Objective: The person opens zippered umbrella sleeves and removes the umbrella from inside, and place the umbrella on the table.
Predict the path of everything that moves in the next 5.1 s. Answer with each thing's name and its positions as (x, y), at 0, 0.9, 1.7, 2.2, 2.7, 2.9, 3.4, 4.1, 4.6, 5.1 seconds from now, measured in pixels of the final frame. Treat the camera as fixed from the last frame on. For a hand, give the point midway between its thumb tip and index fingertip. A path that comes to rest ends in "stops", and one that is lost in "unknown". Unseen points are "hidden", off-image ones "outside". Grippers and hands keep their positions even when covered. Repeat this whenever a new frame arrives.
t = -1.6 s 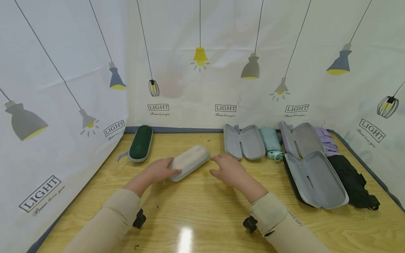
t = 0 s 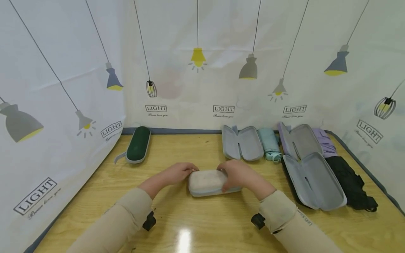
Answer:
beige zippered umbrella case with gray lining: (215, 183) (214, 182) (212, 180) (209, 180) (208, 181) (209, 180) (208, 180) (201, 182) stops
left hand: (197, 168) (190, 172) (185, 178) (190, 177) (195, 182) (194, 180) (191, 179) (187, 179) (178, 182) (175, 189)
right hand: (219, 178) (219, 179) (217, 181) (213, 181) (209, 180) (209, 181) (213, 176) (203, 183) (202, 185) (199, 182)

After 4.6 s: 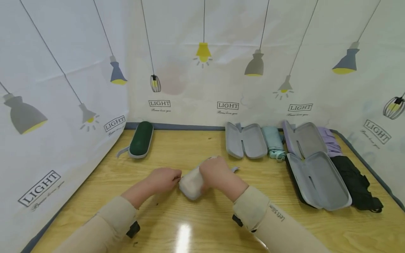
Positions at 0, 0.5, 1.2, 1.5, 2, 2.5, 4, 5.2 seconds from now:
beige zippered umbrella case with gray lining: (200, 179) (202, 178) (203, 177) (204, 176) (202, 176) (204, 178) (226, 187) (227, 187)
left hand: (180, 179) (178, 185) (191, 194) (195, 191) (193, 168) (199, 172) (221, 179) (223, 173)
right hand: (205, 182) (202, 179) (202, 180) (202, 180) (206, 178) (213, 177) (244, 204) (245, 186)

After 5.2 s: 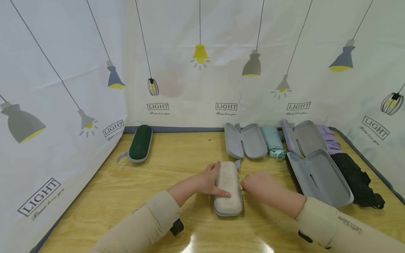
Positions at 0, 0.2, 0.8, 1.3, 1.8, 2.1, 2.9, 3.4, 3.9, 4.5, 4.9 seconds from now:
beige zippered umbrella case with gray lining: (228, 188) (228, 188) (228, 188) (228, 188) (227, 188) (227, 188) (228, 187) (232, 186) (236, 186) (239, 186) (239, 181)
left hand: (224, 174) (224, 174) (223, 173) (224, 174) (217, 171) (214, 176) (213, 177) (213, 179) (214, 188) (217, 182) (216, 181)
right hand: (246, 186) (245, 181) (243, 175) (243, 175) (236, 179) (221, 195) (224, 204) (235, 197) (225, 186) (225, 179) (227, 173)

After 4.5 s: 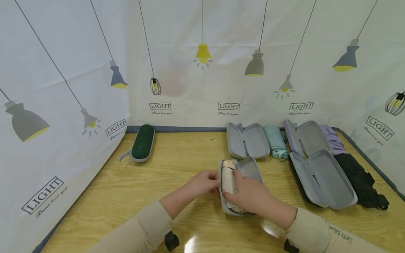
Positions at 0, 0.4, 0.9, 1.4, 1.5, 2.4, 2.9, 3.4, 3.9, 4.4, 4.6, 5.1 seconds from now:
beige zippered umbrella case with gray lining: (242, 186) (241, 181) (227, 179) (204, 182) (202, 180) (191, 176) (190, 176) (192, 176) (191, 163) (188, 149) (189, 146) (189, 144)
folded beige umbrella: (231, 186) (232, 181) (229, 178) (229, 172) (230, 172) (226, 179) (226, 179) (222, 174) (215, 162) (212, 151) (212, 148) (211, 143)
left hand: (219, 182) (218, 181) (206, 171) (185, 170) (183, 169) (176, 167) (177, 170) (181, 181) (179, 170) (178, 156) (178, 153) (179, 149)
right hand: (228, 178) (229, 173) (230, 172) (231, 167) (232, 166) (227, 170) (230, 184) (224, 180) (217, 169) (217, 161) (216, 157) (214, 149)

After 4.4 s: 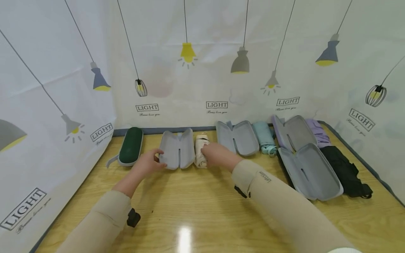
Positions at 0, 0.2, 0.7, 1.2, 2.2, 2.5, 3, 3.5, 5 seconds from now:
folded beige umbrella: (202, 151) (202, 147) (201, 143) stops
dark green zippered umbrella case: (131, 146) (131, 146) (131, 146) (131, 146) (129, 147) (129, 147) (129, 147) (128, 155) (131, 177)
left hand: (168, 157) (168, 155) (168, 150) (163, 149) (133, 154) (135, 153) (130, 158) (124, 158) (123, 181)
right hand: (207, 161) (206, 156) (204, 149) (203, 148) (204, 158) (204, 163) (210, 170) (208, 175) (194, 173)

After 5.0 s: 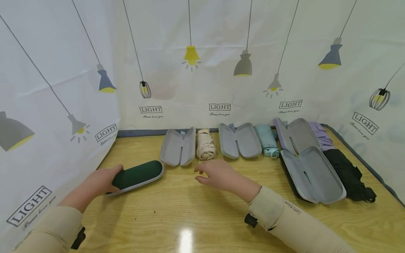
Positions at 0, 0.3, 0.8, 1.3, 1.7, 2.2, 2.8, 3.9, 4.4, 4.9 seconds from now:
dark green zippered umbrella case: (134, 177) (139, 180) (153, 183) (173, 188) (189, 188) (210, 185) (227, 180) (244, 176) stops
left hand: (127, 181) (131, 183) (146, 184) (163, 186) (179, 185) (199, 181) (215, 176) (230, 172) (229, 171) (220, 163)
right hand: (196, 174) (195, 174) (193, 175) (193, 181) (203, 186) (223, 184) (239, 178) (254, 173) (254, 174) (254, 176)

